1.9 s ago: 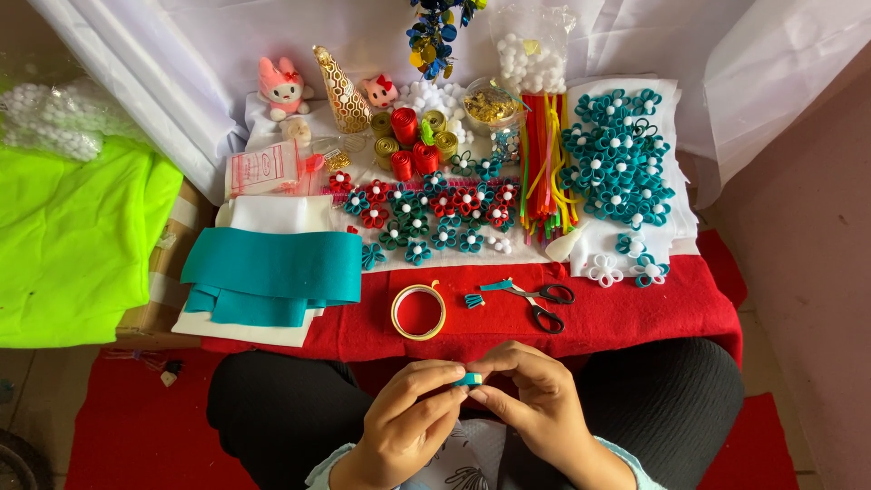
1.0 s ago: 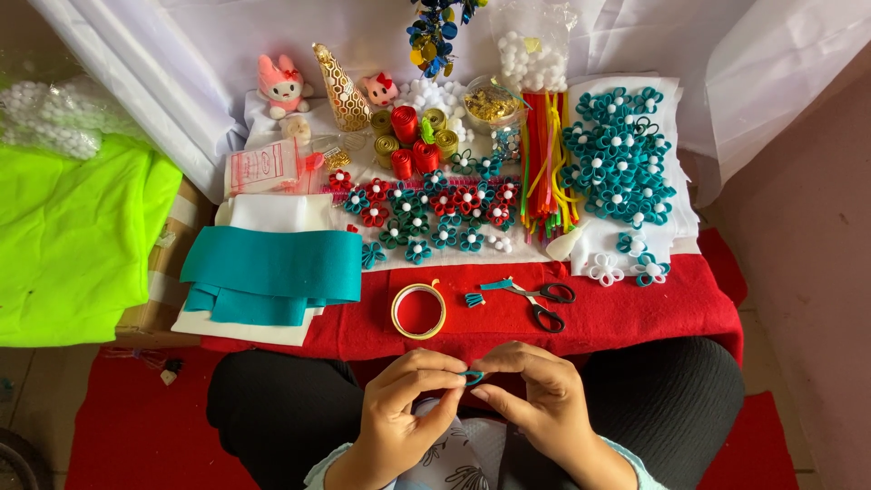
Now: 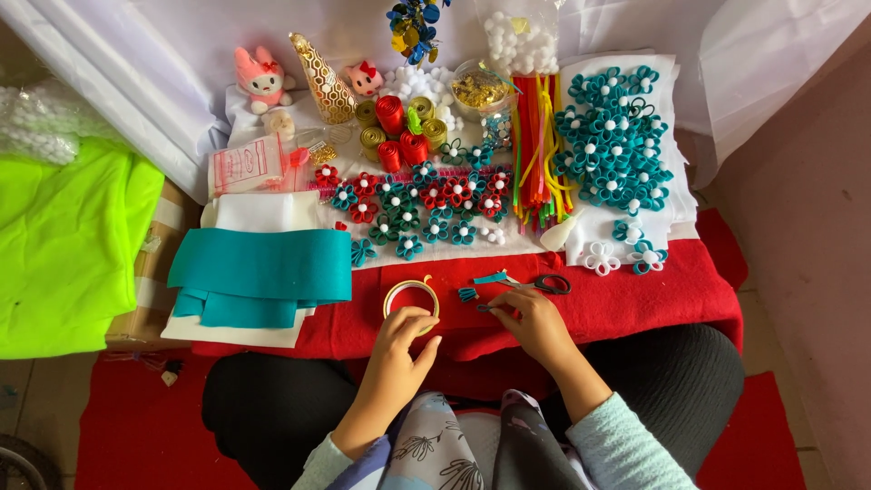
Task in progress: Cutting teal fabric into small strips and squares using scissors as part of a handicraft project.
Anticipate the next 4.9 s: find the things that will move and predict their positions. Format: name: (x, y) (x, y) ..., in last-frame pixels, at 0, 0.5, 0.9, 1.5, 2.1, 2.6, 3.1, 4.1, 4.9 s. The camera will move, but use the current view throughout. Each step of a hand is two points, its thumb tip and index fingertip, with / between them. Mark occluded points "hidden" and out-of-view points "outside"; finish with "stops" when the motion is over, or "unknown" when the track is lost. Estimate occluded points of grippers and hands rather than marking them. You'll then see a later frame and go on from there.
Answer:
teal fabric loop: (485, 308) (497, 322) (495, 323) (468, 383) (460, 397) (459, 399) (455, 399) (462, 389) (467, 391)
cluster of teal fabric petals: (468, 294) (472, 291) (454, 294) (433, 357) (432, 364) (433, 370) (440, 373) (458, 376) (462, 392)
left hand: (437, 342)/(437, 320) (469, 296)/(472, 287) (450, 305)/(451, 290) (450, 366)/(442, 343) (448, 370)/(440, 349) (450, 380)/(442, 357) (453, 380)/(442, 367) (458, 391)/(456, 374) (459, 408)/(457, 392)
right hand: (495, 315)/(492, 303) (510, 328)/(507, 324) (508, 330)/(503, 322) (483, 391)/(483, 382) (476, 409)/(472, 400) (472, 412)/(471, 400) (469, 403)/(473, 395) (475, 387)/(484, 382) (466, 407)/(467, 375)

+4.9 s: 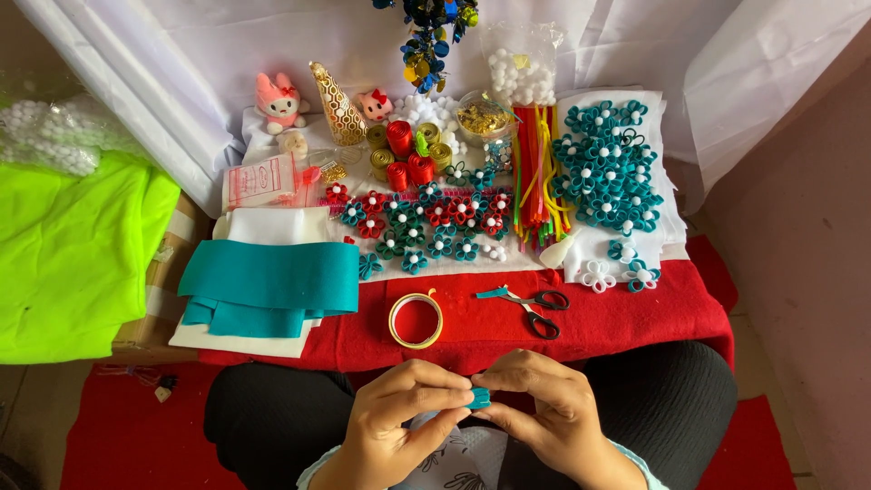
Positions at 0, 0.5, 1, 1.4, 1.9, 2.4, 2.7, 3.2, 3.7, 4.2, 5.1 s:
black-handled scissors: (533, 309) (533, 309) (533, 309) (533, 309) (524, 302) (517, 309) (532, 316) (540, 323) (538, 349) (487, 382) (530, 306)
cluster of teal fabric petals: (478, 396) (473, 385) (475, 317) stops
left hand: (470, 417)/(469, 400) (462, 398)/(460, 394) (427, 371)/(428, 335) (417, 372)/(416, 341) (419, 376)/(424, 344) (420, 378)/(426, 344) (423, 380)/(426, 344) (425, 380)/(427, 345) (435, 372)/(436, 346) (453, 345)/(456, 345) (448, 369)/(478, 317)
right hand: (476, 417)/(477, 385) (477, 400)/(480, 383) (483, 326)/(483, 313) (515, 305)/(514, 293) (509, 289)/(511, 287) (518, 304)/(516, 289) (550, 326)/(543, 302) (552, 340)/(555, 312) (547, 365)/(547, 331) (512, 396)/(508, 341) (503, 323)/(488, 315)

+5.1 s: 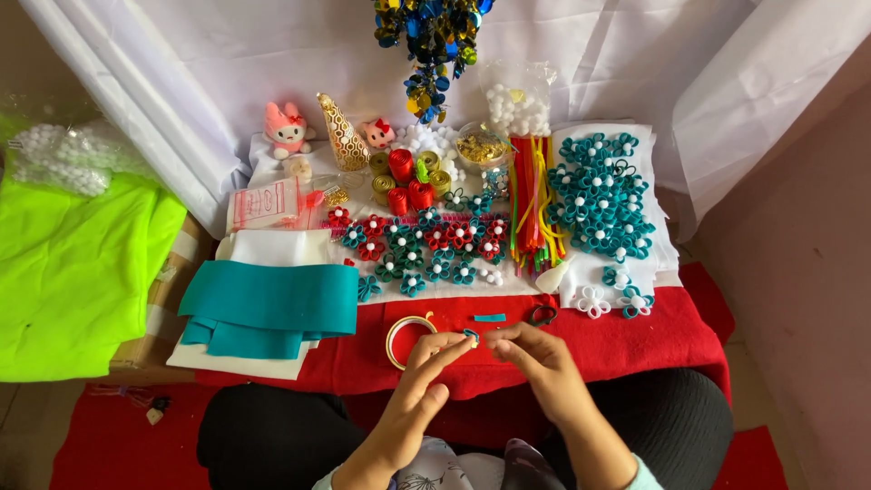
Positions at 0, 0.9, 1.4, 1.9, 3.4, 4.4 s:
small teal fabric strip: (490, 317) (490, 317) (487, 322) (456, 364) (451, 385) (438, 378)
left hand: (448, 391)/(477, 341) (457, 383)/(450, 334) (454, 390)/(450, 347) (457, 388)/(456, 355) (451, 396)/(445, 366) (447, 385)/(446, 375)
right hand: (502, 348)/(487, 340) (496, 332)/(493, 328) (505, 327)/(499, 285) (474, 377)/(485, 317) (468, 392)/(480, 338) (475, 389)/(468, 383)

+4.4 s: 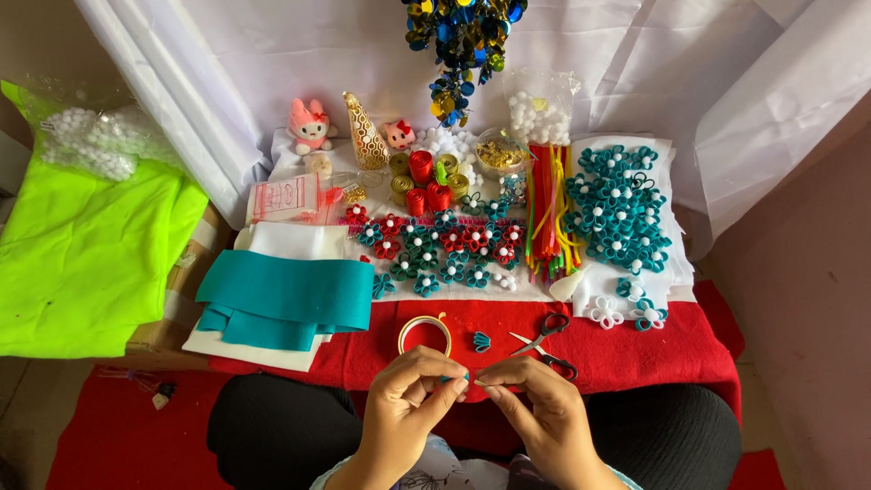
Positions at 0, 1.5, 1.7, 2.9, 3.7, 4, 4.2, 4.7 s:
black-handled scissors: (542, 346) (542, 346) (542, 346) (542, 346) (542, 346) (542, 346) (554, 321) (564, 341)
roll of double-sided tape: (425, 339) (425, 339) (425, 339) (425, 339) (428, 339) (427, 342) (428, 343) (448, 382)
small teal fabric strip: (455, 380) (453, 379) (459, 369) (475, 385) (509, 321) stops
left hand: (462, 387)/(462, 376) (464, 393)/(464, 381) (459, 384)/(457, 376) (467, 402)/(464, 398) (447, 362)/(443, 332) (446, 376)/(446, 329) (437, 370)/(446, 327) (452, 421)/(451, 353)
right hand: (490, 393)/(484, 386) (487, 389)/(481, 380) (485, 405)/(484, 396) (477, 407)/(479, 393) (512, 333)/(515, 326) (508, 332)/(509, 323) (543, 339)/(540, 318) (564, 375)/(574, 346)

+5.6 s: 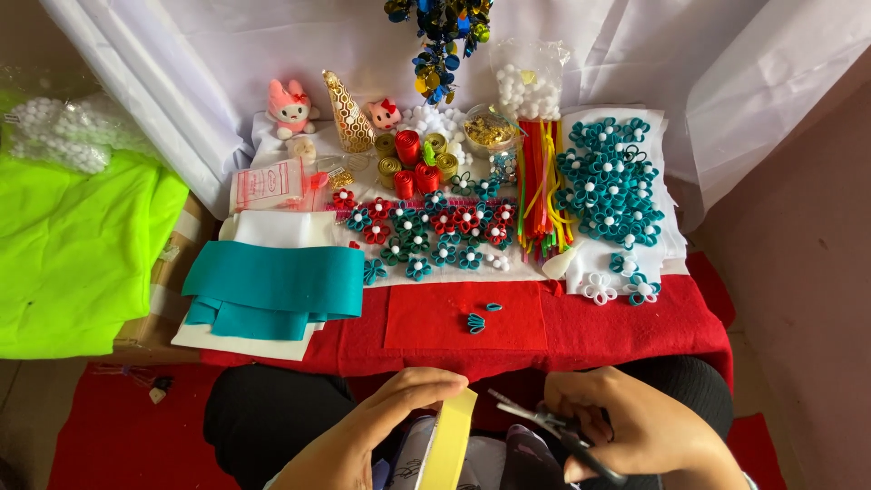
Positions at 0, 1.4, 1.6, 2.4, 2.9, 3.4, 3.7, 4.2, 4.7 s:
black-handled scissors: (555, 429) (539, 446) (539, 446) (543, 448) (544, 449) (547, 450) (548, 449) (547, 447) (544, 416)
roll of double-sided tape: (444, 444) (456, 457) (455, 457) (455, 457) (456, 457) (457, 459) (457, 459) (457, 458) (451, 447)
narrow piece of yellow tape: hidden hidden hidden hidden hidden hidden hidden (478, 417) (476, 375)
left hand: outside/(461, 394) outside/(474, 410) outside/(476, 412) outside/(477, 410) outside/(477, 406) outside/(473, 411) outside/(470, 412) outside/(466, 411) outside/(454, 374)
right hand: (560, 488)/(570, 434) outside/(561, 445) outside/(562, 446) outside/(564, 451) outside/(563, 451) outside/(566, 452) outside/(569, 452) (545, 486)/(572, 450) (527, 452)/(562, 418)

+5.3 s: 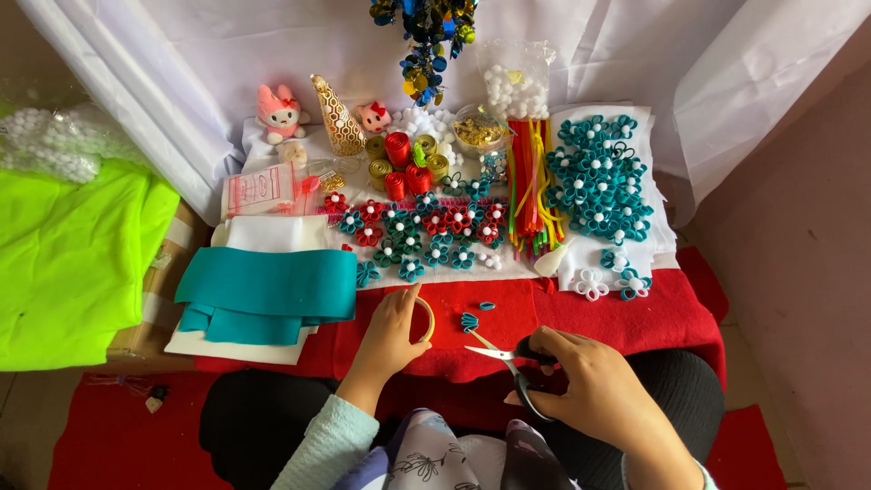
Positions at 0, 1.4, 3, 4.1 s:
black-handled scissors: (519, 363) (493, 401) (482, 389) (482, 385)
narrow piece of yellow tape: (483, 340) (447, 344) (458, 339) (449, 344)
left hand: (427, 343)/(420, 283) (432, 348)/(439, 344) (442, 350)/(451, 342) (444, 348)/(452, 342)
right hand: (516, 401)/(533, 362) (488, 435)/(487, 400) (467, 415)/(482, 409) (466, 409)/(495, 396)

